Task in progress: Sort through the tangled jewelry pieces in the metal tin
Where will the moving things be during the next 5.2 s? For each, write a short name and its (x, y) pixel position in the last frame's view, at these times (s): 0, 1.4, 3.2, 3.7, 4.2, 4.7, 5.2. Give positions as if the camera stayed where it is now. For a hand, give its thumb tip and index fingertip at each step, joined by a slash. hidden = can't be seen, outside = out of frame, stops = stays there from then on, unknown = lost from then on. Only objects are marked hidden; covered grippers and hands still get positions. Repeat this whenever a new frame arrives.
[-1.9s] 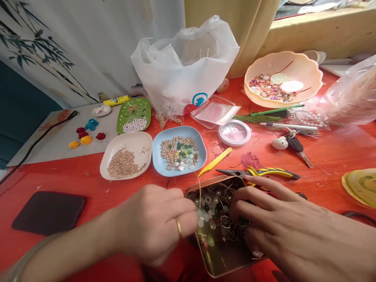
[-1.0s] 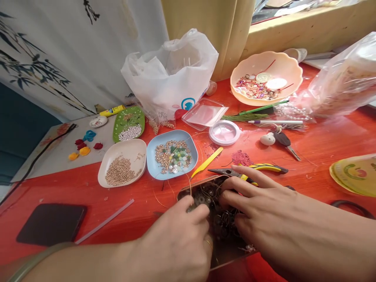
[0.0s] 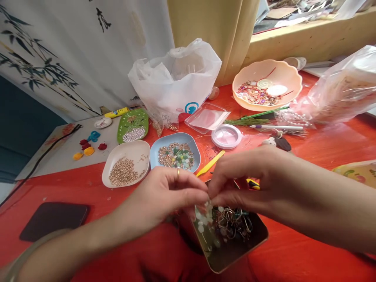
rectangular metal tin: (226, 226) (221, 220) (219, 218) (218, 219) (220, 220) (222, 221) (220, 226)
tangle of wire and bead jewelry: (232, 219) (232, 219) (222, 196) (217, 191) stops
left hand: (206, 193)/(209, 199) (180, 168)/(184, 166) (190, 192)/(200, 189) stops
right hand: (218, 193)/(216, 206) (258, 190)/(232, 214) (207, 254)/(201, 248) (240, 239)/(242, 256) (216, 242)/(214, 241) (219, 263)/(197, 237) (211, 245)/(215, 242)

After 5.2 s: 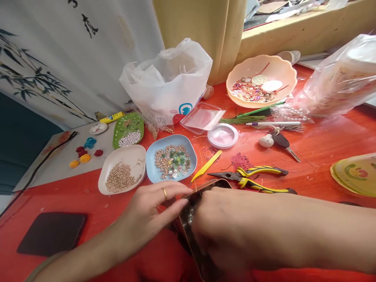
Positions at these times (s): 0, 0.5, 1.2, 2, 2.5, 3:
right hand: (209, 250)/(213, 247) (210, 266)/(195, 239) (214, 216)/(205, 228) (206, 212)/(208, 222) (194, 229)/(191, 226) (194, 208)/(193, 215)

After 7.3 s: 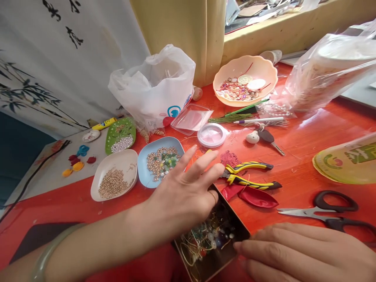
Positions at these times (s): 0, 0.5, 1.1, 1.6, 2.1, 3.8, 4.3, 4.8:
tangle of wire and bead jewelry: (199, 238) (198, 236) (197, 235) (206, 237) (205, 235) hidden (207, 246) (200, 257)
left hand: (213, 192)/(208, 197) (206, 188)/(202, 190) (203, 191)/(198, 197) (201, 201)/(199, 208) (184, 221)/(185, 225) unknown

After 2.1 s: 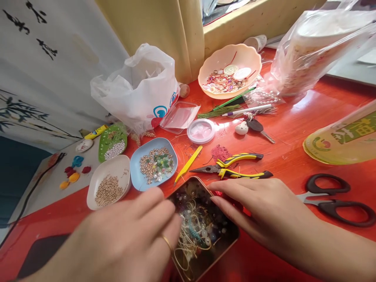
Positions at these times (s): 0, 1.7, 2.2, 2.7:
tangle of wire and bead jewelry: (192, 233) hidden (199, 243) (193, 255)
right hand: (218, 194)/(211, 194) (216, 192)/(203, 190) stops

